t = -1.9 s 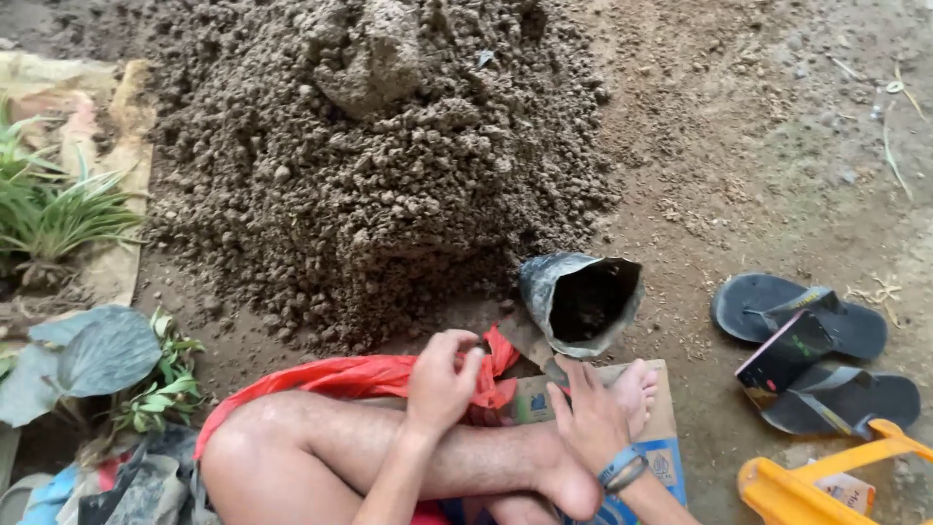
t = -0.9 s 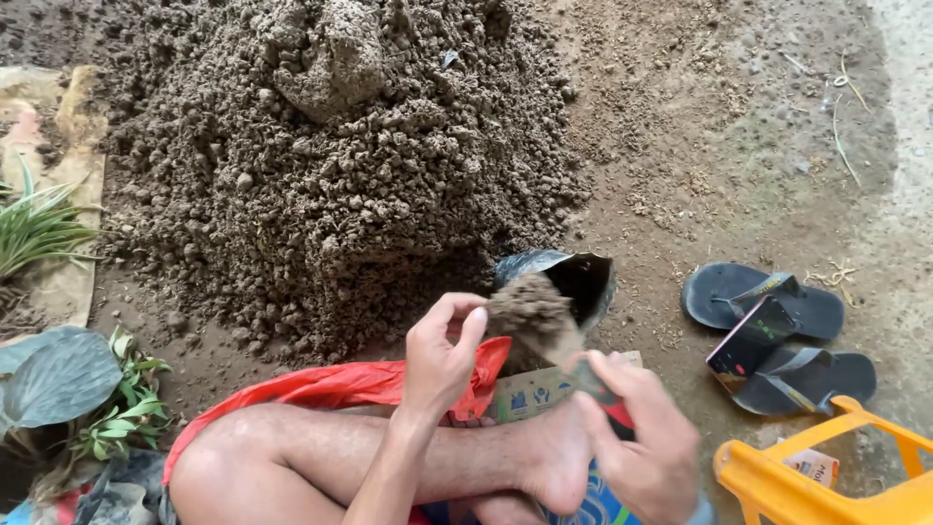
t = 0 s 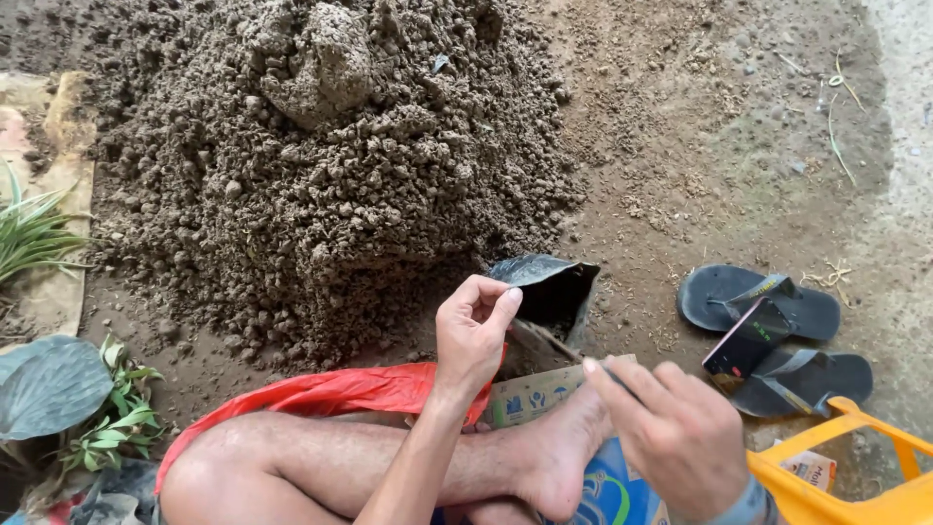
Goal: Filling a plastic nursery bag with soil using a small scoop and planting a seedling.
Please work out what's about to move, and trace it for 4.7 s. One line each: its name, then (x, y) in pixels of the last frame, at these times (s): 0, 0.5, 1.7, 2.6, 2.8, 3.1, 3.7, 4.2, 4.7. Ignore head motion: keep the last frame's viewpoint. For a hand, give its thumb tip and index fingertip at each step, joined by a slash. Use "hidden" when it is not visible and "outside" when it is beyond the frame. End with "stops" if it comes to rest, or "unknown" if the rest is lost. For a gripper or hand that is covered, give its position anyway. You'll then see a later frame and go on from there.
small metal scoop with red and black handle: (554, 343) (583, 316) (427, 321) (587, 319) (599, 317) (601, 323) (454, 353) (402, 344) (552, 345)
left hand: (516, 290)/(514, 302) (519, 290)/(517, 303) (382, 358)/(387, 349) (515, 310)/(511, 292) (517, 299)/(519, 298) (496, 304)/(504, 300) (407, 388)/(414, 378) (355, 359)/(353, 350) (472, 323)/(479, 316)
right hand: (621, 383)/(591, 360) (626, 358)/(613, 333) (443, 348)/(441, 320) (617, 370)/(624, 356) (629, 363)/(639, 357) (622, 381)/(647, 369) (479, 380)/(470, 351) (419, 367)/(411, 339) (577, 406)/(580, 360)

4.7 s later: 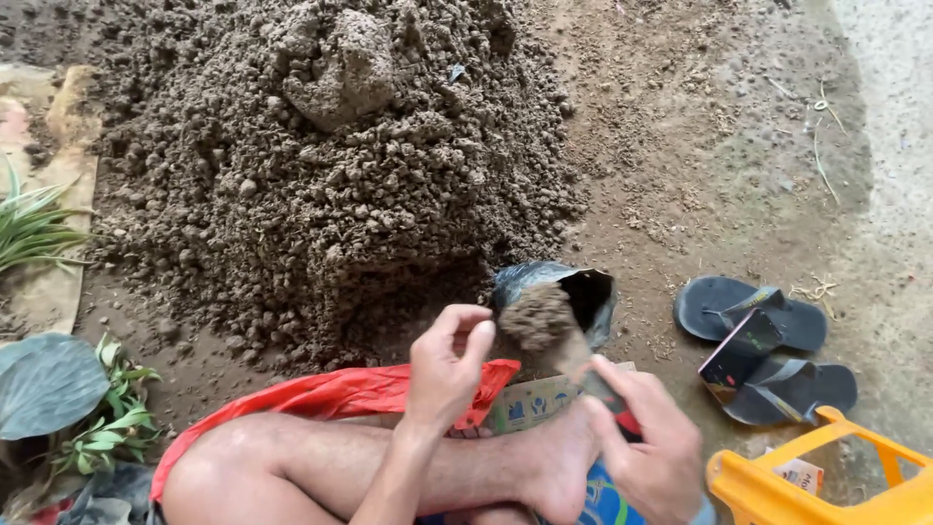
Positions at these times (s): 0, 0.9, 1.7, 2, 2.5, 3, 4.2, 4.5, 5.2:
small metal scoop with red and black handle: (566, 347) (597, 322) (567, 377) (474, 345) (437, 329) (436, 332) (590, 323) (591, 331) (622, 328)
black plastic nursery bag: (569, 298) (561, 307) (562, 308) (562, 308) (562, 308) (562, 308) (559, 301) (557, 310) (552, 309)
left hand: (487, 325)/(493, 318) (535, 295)/(524, 306) (483, 283)/(486, 280) (403, 344)/(406, 336) (392, 343)/(383, 330) (370, 355)/(368, 329) (531, 296)/(531, 304) (534, 297)/(534, 299) (523, 301)/(524, 303)
right hand: (590, 407)/(594, 362) (630, 365)/(624, 337) (613, 434)/(608, 386) (497, 376)/(495, 350) (455, 356)/(453, 332) (460, 364)/(458, 336) (627, 381)/(621, 355) (631, 388)/(633, 361) (652, 378)/(662, 358)

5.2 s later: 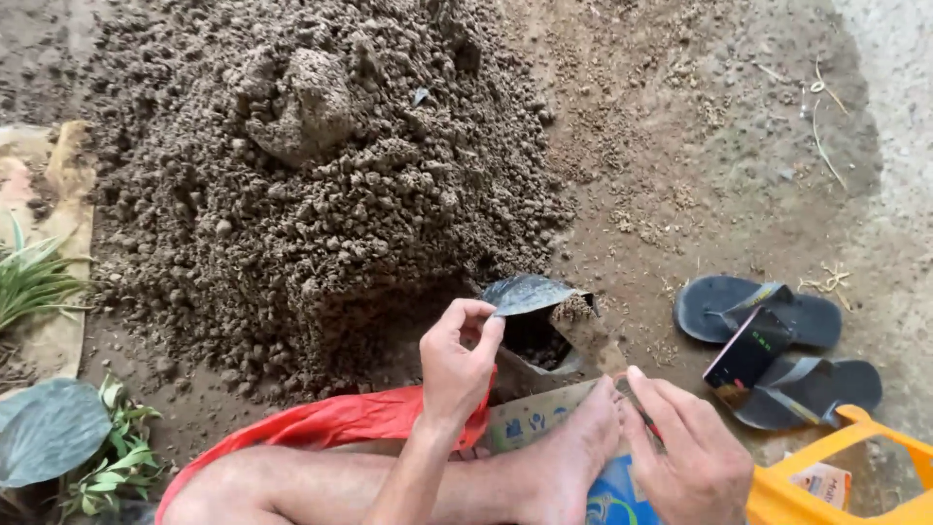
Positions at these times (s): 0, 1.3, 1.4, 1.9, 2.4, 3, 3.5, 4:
small metal scoop with red and black handle: (595, 341) (469, 368) (459, 356) (430, 335) (421, 339) (534, 376) (591, 348) (577, 346)
left hand: (496, 318)/(498, 320) (430, 416)/(433, 398) (431, 415)/(434, 404) (406, 385)/(411, 374) (397, 382)/(403, 372) (455, 363)/(461, 358) (515, 314)/(511, 302) (522, 297)/(513, 310)
right hand: (628, 391)/(636, 371) (499, 407)/(495, 373) (481, 390)/(481, 362) (447, 362)/(449, 339) (445, 373)/(444, 345) (558, 426)/(563, 388) (624, 406)/(623, 385) (611, 402)/(608, 380)

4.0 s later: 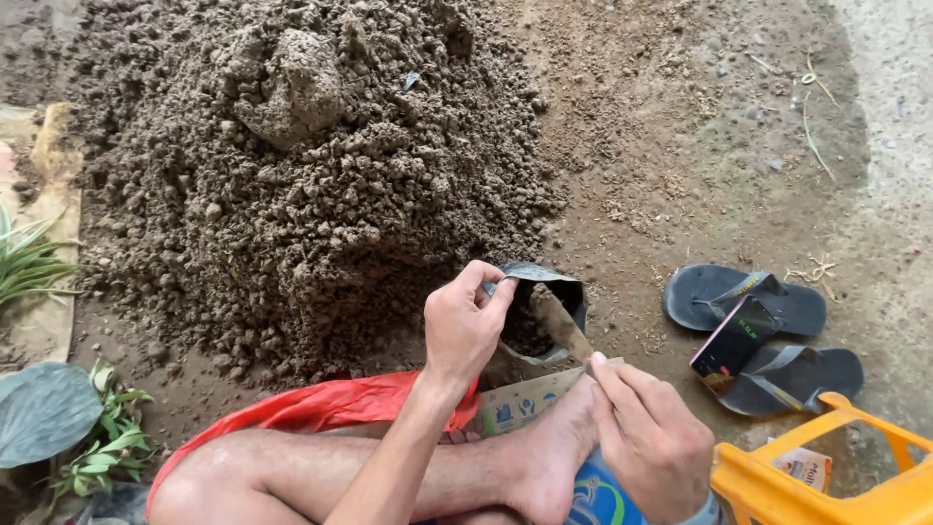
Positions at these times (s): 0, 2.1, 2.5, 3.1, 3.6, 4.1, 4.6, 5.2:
small metal scoop with red and black handle: (564, 325) (434, 325) stops
seedling with two broad gray-green leaves: (44, 414) outside outside outside (328, 296) (394, 277) (402, 279) (523, 262)
small-leaved green sprig: hidden (98, 439) (98, 439) (98, 439) (98, 439) (259, 365) (165, 361) hidden
left hand: (512, 279)/(503, 292) outside outside outside (293, 352)/(288, 350) (209, 408)/(209, 392) (122, 426)/(146, 417) (439, 361)/(436, 323)

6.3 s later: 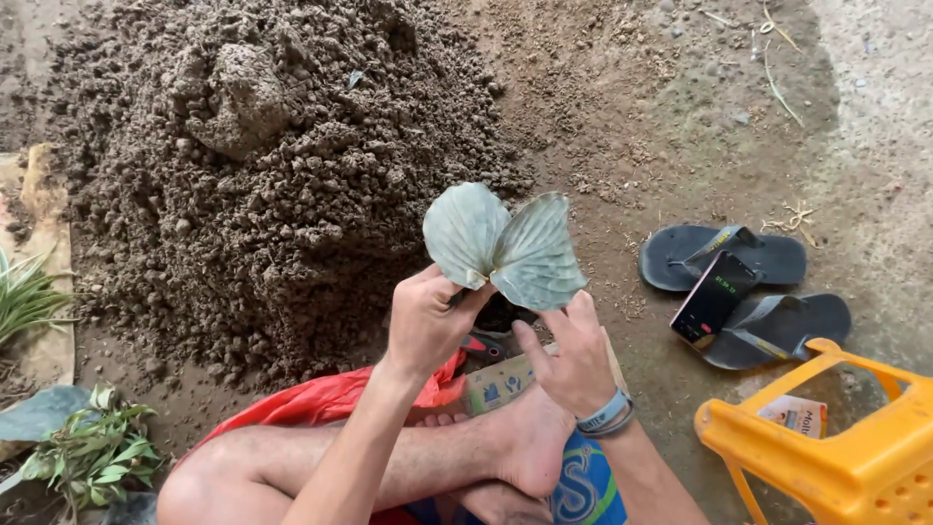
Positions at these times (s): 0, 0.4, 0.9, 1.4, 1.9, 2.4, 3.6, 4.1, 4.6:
small metal scoop with red and black handle: (478, 344) (478, 344) (478, 344) (478, 344) (478, 344) (419, 321) (416, 320) (513, 358) (561, 321)
black plastic nursery bag: (503, 312) (503, 312) (505, 322) (513, 313) (504, 316) (481, 302) stops
seedling with two broad gray-green leaves: (499, 255) (507, 261) (513, 274) (523, 261) (522, 257) (520, 280) (521, 278) (513, 257) (509, 249)
left hand: (494, 282)/(487, 289) (494, 280)/(472, 309) (496, 290)/(482, 310) (498, 287)/(483, 311) (489, 283)/(468, 307) (507, 300)/(493, 321) (507, 298)/(486, 317) (496, 286)/(481, 293) (497, 280)/(477, 292)
right hand: (526, 326)/(529, 302) (527, 290)/(528, 283) (532, 295)/(525, 286) (541, 303)/(551, 266) (535, 276)/(551, 276) (489, 365)/(507, 376) (446, 370)/(452, 364) (528, 405)/(513, 361) (577, 351)/(576, 315)

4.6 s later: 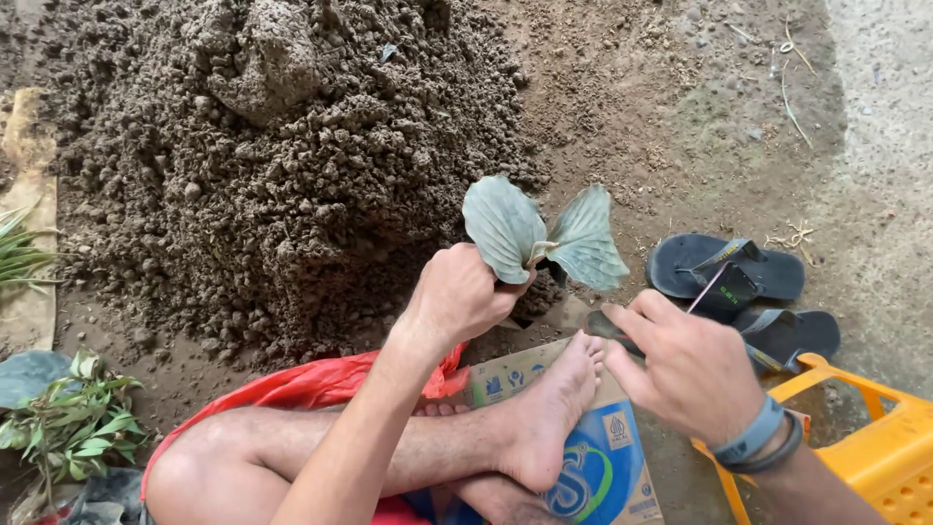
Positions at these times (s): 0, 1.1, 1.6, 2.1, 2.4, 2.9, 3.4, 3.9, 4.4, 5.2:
small metal scoop with red and black handle: (580, 315) (445, 307) (417, 300) (408, 309) (534, 356) (553, 281) (549, 275) (548, 267) (565, 224) (548, 216)
seedling with two broad gray-green leaves: (542, 238) (546, 268) (549, 271) (541, 269) (540, 264) (530, 265) (530, 278) (535, 281) (528, 300) (532, 297)
left hand: (528, 269)/(505, 280) (526, 291)/(518, 293) (511, 301)/(481, 302) (506, 288)/(502, 292) (511, 282)/(513, 279) (507, 288)/(502, 288) (506, 292)/(504, 291) (510, 293)/(507, 284) (526, 307)/(518, 290) (529, 293)/(524, 268)
right hand: (606, 346)/(607, 309) (535, 362)/(539, 367) (491, 358)/(493, 358) (468, 364)/(471, 349) (560, 401)/(556, 360) (608, 344)/(613, 314) (612, 333)/(616, 326) (626, 318)/(626, 325) (600, 252)/(595, 229) (561, 241)/(560, 215)

